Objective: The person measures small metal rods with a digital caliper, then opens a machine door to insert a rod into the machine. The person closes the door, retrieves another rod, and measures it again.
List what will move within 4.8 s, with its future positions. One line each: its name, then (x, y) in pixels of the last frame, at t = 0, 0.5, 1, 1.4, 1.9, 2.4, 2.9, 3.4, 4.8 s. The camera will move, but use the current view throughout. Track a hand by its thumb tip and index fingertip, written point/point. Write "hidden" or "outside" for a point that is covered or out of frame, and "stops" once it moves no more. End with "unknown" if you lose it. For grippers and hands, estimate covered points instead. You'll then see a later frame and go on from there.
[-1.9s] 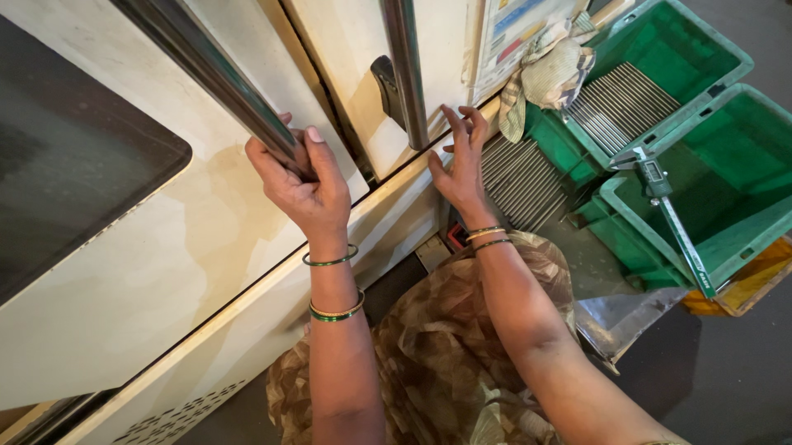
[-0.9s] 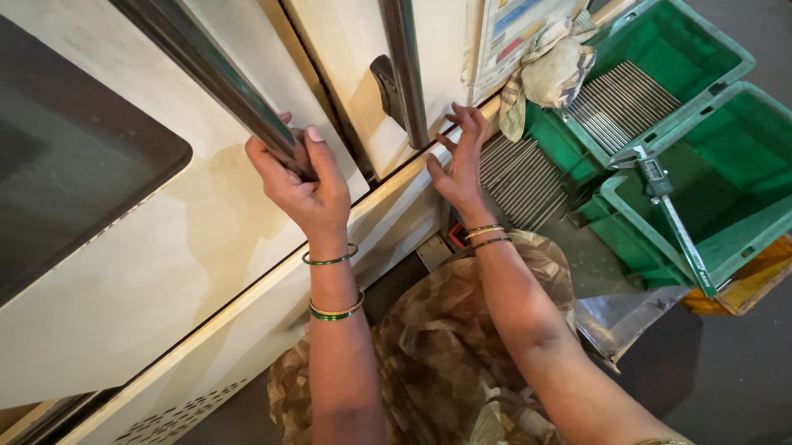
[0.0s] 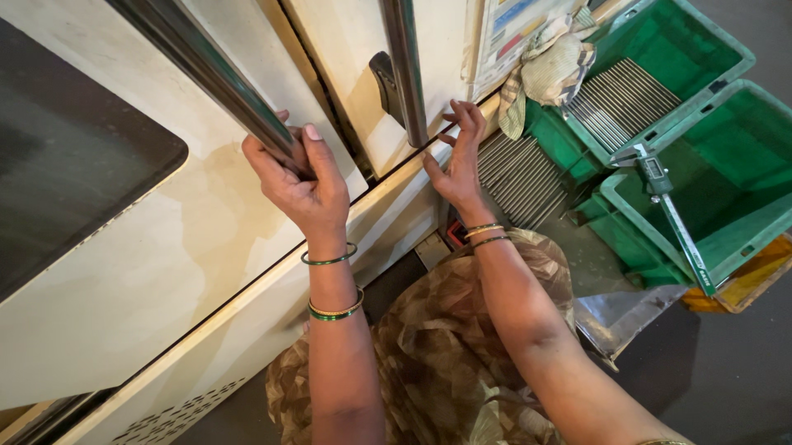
right hand: (426, 156)/(454, 100) (426, 156)/(449, 100) (428, 155)/(442, 101) (429, 155)/(443, 101) (434, 152)/(452, 98) (428, 153)/(454, 99) (430, 152)/(453, 99) (434, 147)/(445, 107) (444, 151)/(457, 100)

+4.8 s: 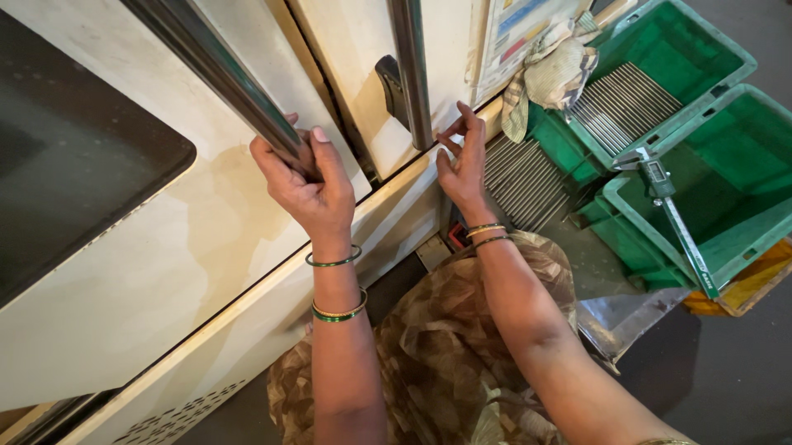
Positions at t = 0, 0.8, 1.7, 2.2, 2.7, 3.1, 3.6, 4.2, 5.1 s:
white sliding machine door with window and bar handle: (171, 184) (171, 184) (171, 184) (171, 184) (171, 184) (171, 184) (171, 184) (171, 184) (74, 125)
right hand: (445, 154)/(458, 104) (447, 148)/(462, 104) (450, 146)/(441, 117) (447, 147)/(435, 124) (448, 147)/(436, 125) (447, 145)/(435, 122) (444, 152)/(435, 126) (438, 153)/(441, 108) (437, 156)/(446, 113)

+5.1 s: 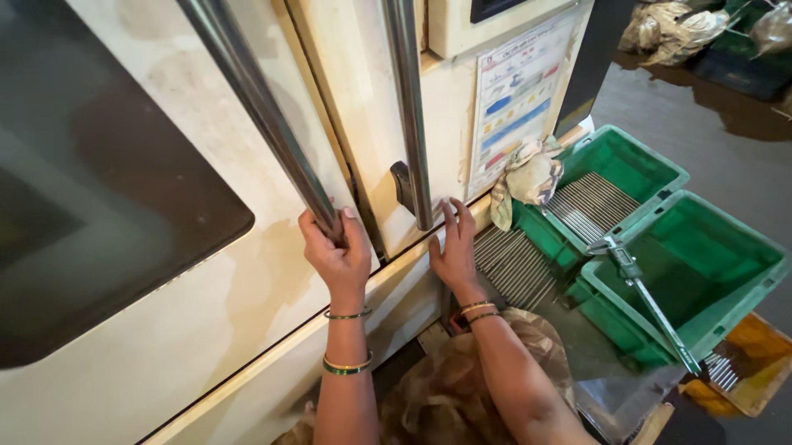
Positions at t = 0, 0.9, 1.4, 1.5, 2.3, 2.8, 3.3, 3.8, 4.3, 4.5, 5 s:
white sliding machine door with window and bar handle: (192, 204) (60, 323) outside outside outside outside outside outside (65, 437) (111, 425) (125, 408)
thin steel rod: hidden hidden hidden hidden (165, 186) (165, 186) (198, 179) (260, 239) (412, 290) (490, 284) (564, 321)
left hand: (346, 212)/(329, 205) (279, 260)/(275, 267) (189, 325)/(187, 330) (165, 338)/(161, 344) (61, 421)/(56, 428) (79, 409)/(72, 416) (90, 399)/(80, 409) (88, 400)/(83, 409) (73, 421)/outside outside outside
right hand: (437, 237)/(442, 203) (422, 290)/(417, 291) (411, 305)/(405, 307) (407, 306)/(401, 307) (303, 347)/(296, 339) (186, 190)/(189, 191) (216, 167)/(215, 166) (270, 228)/(275, 224) (414, 290)/(412, 279) (487, 288)/(489, 275) (563, 325)/(568, 323)

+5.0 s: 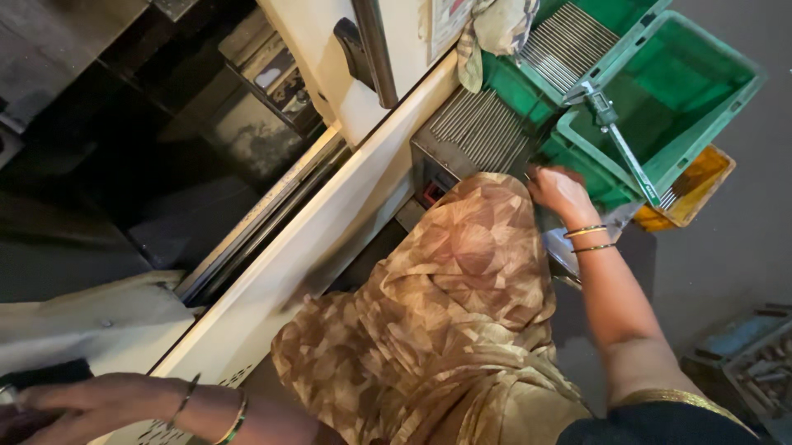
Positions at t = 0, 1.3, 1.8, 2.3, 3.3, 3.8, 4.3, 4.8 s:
white sliding machine door with window and bar handle: (74, 346) (64, 350) (64, 350) (64, 350) (64, 350) outside outside outside
thin steel rod: (530, 179) hidden (555, 194) (555, 194) (555, 194) hidden hidden hidden
thin steel rod: hidden hidden (468, 190) (426, 205) (265, 176) (51, 72) (10, 71) outside
left hand: (35, 405)/(6, 423) (474, 239)/(479, 231) (446, 216)/(441, 203) (407, 212)/(411, 205) outside outside outside outside
right hand: (529, 182)/(533, 180) (512, 168)/(511, 164) (468, 192)/(469, 179) (435, 205)/(432, 193) (273, 175)/(274, 168) (52, 73)/(57, 61) (1, 71)/(10, 67) (32, 113)/outside

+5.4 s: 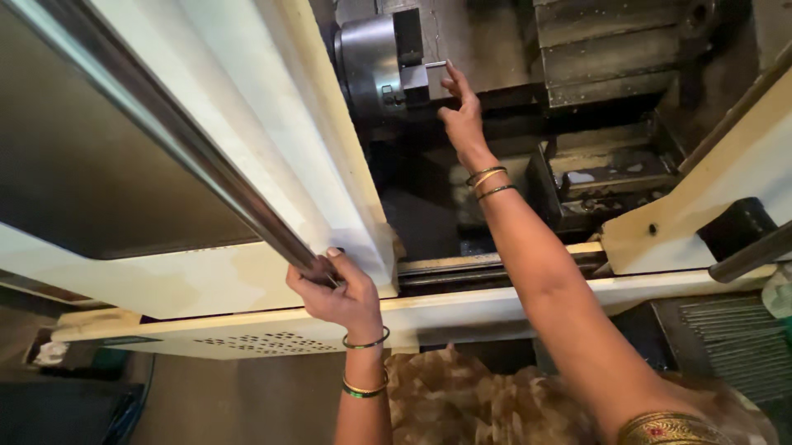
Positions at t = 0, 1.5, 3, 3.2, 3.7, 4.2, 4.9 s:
white sliding machine door with window and bar handle: (186, 173) (502, 164) (515, 314) stops
thin steel rod: hidden hidden outside outside outside outside (682, 414)
left hand: (331, 248)/(305, 251) (674, 276)/(647, 231) outside (714, 433)/outside outside outside (638, 430)/(642, 422)
right hand: (445, 117)/(450, 65) outside outside outside outside outside outside

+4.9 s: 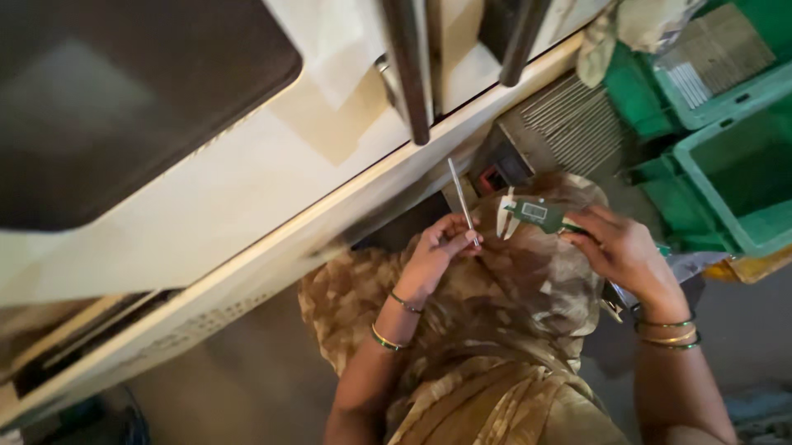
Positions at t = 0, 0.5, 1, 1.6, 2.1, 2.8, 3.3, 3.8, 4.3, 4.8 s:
green digital caliper: (563, 222) (531, 228) (520, 251) (516, 268) (519, 265) (515, 265) stops
thin steel rod: (464, 203) (441, 210) (441, 209) (443, 212) (443, 215) (441, 211) (437, 211) (437, 213) stops
left hand: (470, 234)/(474, 225) (454, 234)/(457, 223) (452, 239)/(456, 218) (451, 238)/(454, 218) (454, 241)/(455, 220) (450, 245)/(450, 218) (449, 245)/(448, 217) (445, 247)/(448, 221) (442, 242)/(448, 222) (436, 235)/(444, 222)
right hand: (566, 238)/(570, 215) (529, 245)/(539, 220) (528, 263)/(527, 241) (516, 283)/(522, 261) (517, 282)/(521, 258) (503, 288)/(533, 262) (496, 282)/(537, 267) (493, 283)/(531, 269) (493, 280)/(528, 268) (491, 283)/(521, 265)

